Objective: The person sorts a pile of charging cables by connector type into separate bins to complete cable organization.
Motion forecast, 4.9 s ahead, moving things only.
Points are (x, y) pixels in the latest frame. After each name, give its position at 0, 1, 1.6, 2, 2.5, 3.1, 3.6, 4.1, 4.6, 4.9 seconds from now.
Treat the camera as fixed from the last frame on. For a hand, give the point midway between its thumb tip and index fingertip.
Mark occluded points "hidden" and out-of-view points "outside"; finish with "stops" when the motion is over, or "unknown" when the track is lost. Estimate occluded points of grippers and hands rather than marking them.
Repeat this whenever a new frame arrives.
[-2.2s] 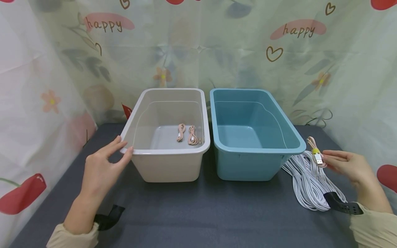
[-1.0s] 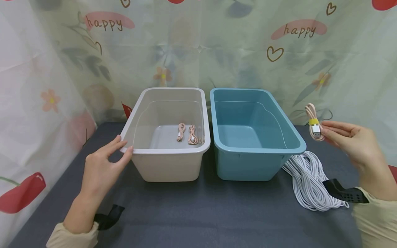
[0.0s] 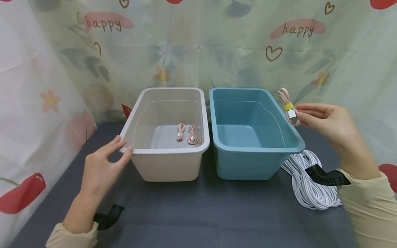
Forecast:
pink cable with yellow tie: (289, 107) (248, 96) (226, 91) (211, 89) (198, 93) (188, 89) (183, 90) (181, 92) (181, 94) (183, 97)
right hand: (291, 113) (253, 99) (231, 95) (217, 94) (203, 96) (193, 94) (187, 95) (185, 96) (185, 99) (186, 101)

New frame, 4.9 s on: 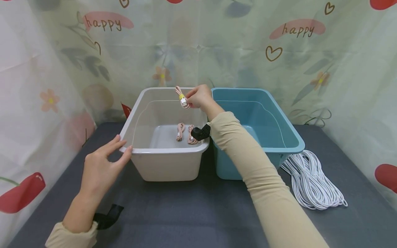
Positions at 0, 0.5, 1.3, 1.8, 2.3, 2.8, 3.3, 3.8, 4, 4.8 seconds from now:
pink cable with yellow tie: (182, 97) (181, 100) (176, 139) stops
left hand: (132, 143) (132, 144) (132, 144) (132, 144) (132, 144) (132, 144) (132, 144) (151, 137) (172, 136) (231, 142)
right hand: (186, 101) (185, 105) (189, 104) (187, 100) (190, 92) (202, 94) (231, 100) (272, 113) (288, 118) (309, 145)

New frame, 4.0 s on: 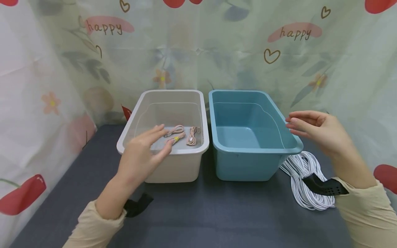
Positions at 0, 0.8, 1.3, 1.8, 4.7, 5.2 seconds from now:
coiled white cable: (310, 183) (310, 183) (310, 183) (310, 183) hidden (313, 117)
left hand: (171, 137) (230, 143) (235, 147) (231, 150) stops
right hand: (286, 119) (307, 146) (306, 164) (308, 173) unknown

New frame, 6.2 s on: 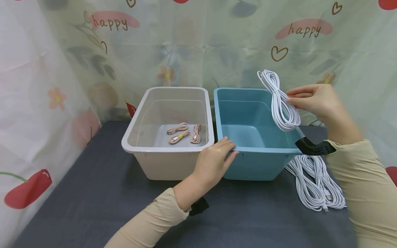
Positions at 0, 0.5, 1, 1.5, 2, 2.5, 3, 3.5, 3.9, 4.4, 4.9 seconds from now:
coiled white cable: (280, 99) (267, 102) (263, 106) (266, 109) (267, 111) (268, 113) (257, 139) stops
right hand: (280, 98) (269, 100) (266, 104) (268, 106) (269, 109) (270, 111) (271, 110) (279, 104) (286, 111) (305, 126) (303, 154)

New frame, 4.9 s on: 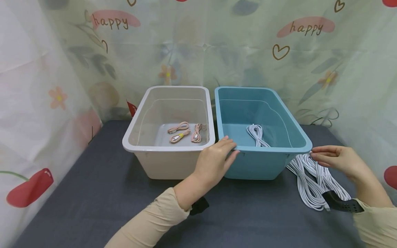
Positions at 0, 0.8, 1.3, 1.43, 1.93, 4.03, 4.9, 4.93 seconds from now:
thick coiled white cable: (307, 180) (307, 180) (306, 178) (307, 178) (309, 175) (321, 128) (324, 106) (325, 107)
right hand: (305, 153) (304, 174) (304, 176) (304, 176) (306, 173) (324, 130) (329, 107) (329, 107)

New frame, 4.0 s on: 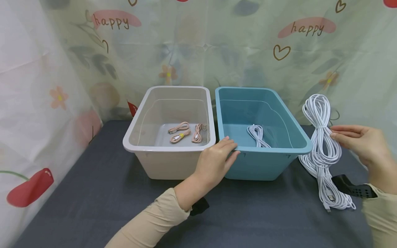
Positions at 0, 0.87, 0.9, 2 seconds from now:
thick coiled white cable: (322, 130) (325, 107) (325, 107) (282, 93)
right hand: (325, 131) (330, 108) (330, 108) (285, 94)

